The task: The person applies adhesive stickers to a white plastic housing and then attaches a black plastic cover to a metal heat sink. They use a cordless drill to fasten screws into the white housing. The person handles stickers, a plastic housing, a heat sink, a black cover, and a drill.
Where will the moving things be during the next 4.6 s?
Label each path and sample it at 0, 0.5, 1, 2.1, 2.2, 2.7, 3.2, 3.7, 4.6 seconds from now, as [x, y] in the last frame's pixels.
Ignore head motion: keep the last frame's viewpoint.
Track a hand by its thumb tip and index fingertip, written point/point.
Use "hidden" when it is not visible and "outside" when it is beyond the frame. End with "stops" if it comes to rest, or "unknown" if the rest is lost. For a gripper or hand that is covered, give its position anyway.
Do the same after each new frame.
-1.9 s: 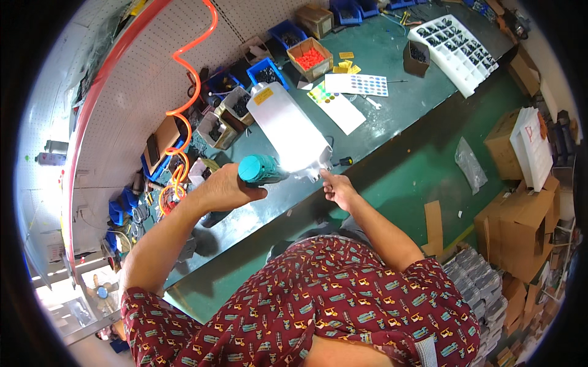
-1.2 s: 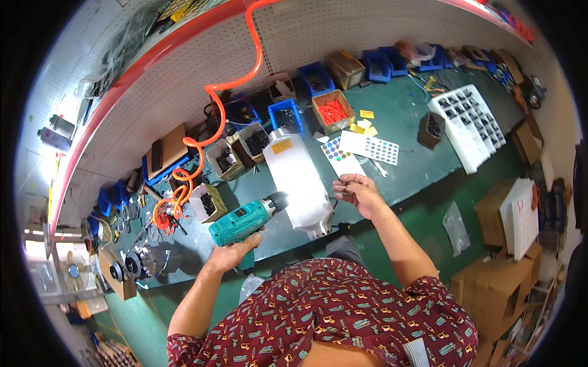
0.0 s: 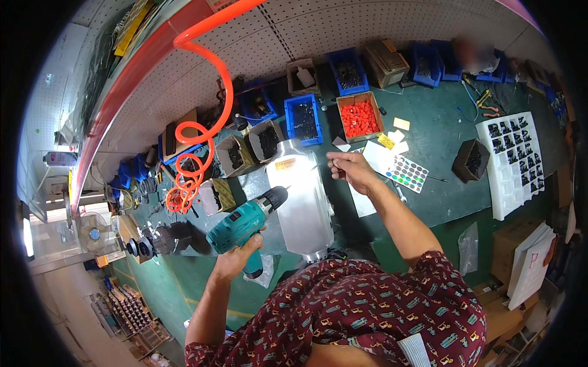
teal cordless drill: [241, 227] [230, 179] [245, 150] [260, 150] [253, 158] [252, 248] [255, 267] [265, 278] [303, 262]
left hand: [260, 236]/[260, 227] [248, 194]/[246, 193] [258, 172]/[257, 160] [266, 171]/[269, 153] [263, 179]/[263, 164] [265, 266]/[266, 256] [266, 283]/[268, 273] [272, 292]/[272, 283] [294, 276]/[290, 264]
right hand: [333, 161]/[327, 157] [310, 151]/[310, 153] [311, 152]/[310, 153] [341, 163]/[337, 162] [347, 172]/[345, 172] [346, 231]/[343, 229] [347, 241]/[346, 237] [342, 240]/[340, 238] [360, 233]/[357, 226]

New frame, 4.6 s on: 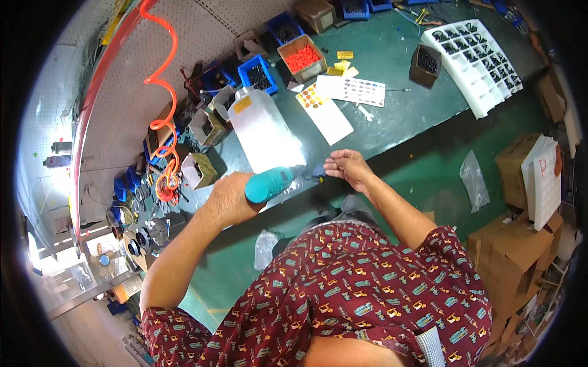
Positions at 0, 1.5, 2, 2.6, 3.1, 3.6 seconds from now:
teal cordless drill: [270, 184] [176, 183] [181, 154] [206, 92] [195, 93] [234, 190]
left hand: [263, 201]/[259, 190] [198, 190]/[200, 183] [197, 158]/[197, 150] [201, 118]/[209, 107] [201, 111]/[202, 108] [247, 203]/[234, 187]
right hand: [335, 161]/[330, 157] [242, 118]/[237, 120] [247, 106]/[246, 108] [277, 86]/[274, 80] [293, 102]/[291, 98] [264, 83]/[262, 82]

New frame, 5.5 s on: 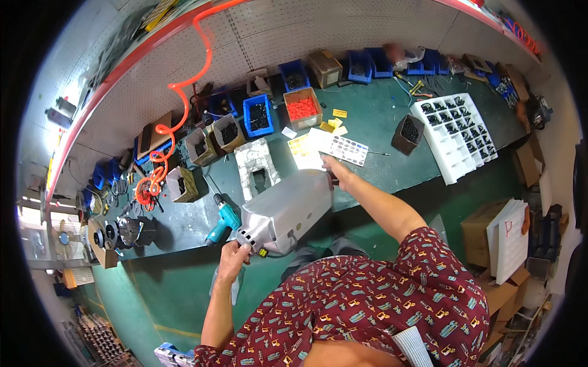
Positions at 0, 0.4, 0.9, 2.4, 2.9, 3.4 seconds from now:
silver-white plastic housing: [288, 211] [304, 194] [347, 176] [341, 172] stops
left hand: [247, 244]/[250, 250] [286, 191]/[271, 166] [344, 146]/[346, 138] [338, 144]/[340, 135] stops
right hand: [321, 158]/[321, 168] [332, 161]/[331, 163] [378, 157]/[374, 158] [339, 214]/[332, 211] [325, 203]/[325, 210] [323, 195]/[321, 202]

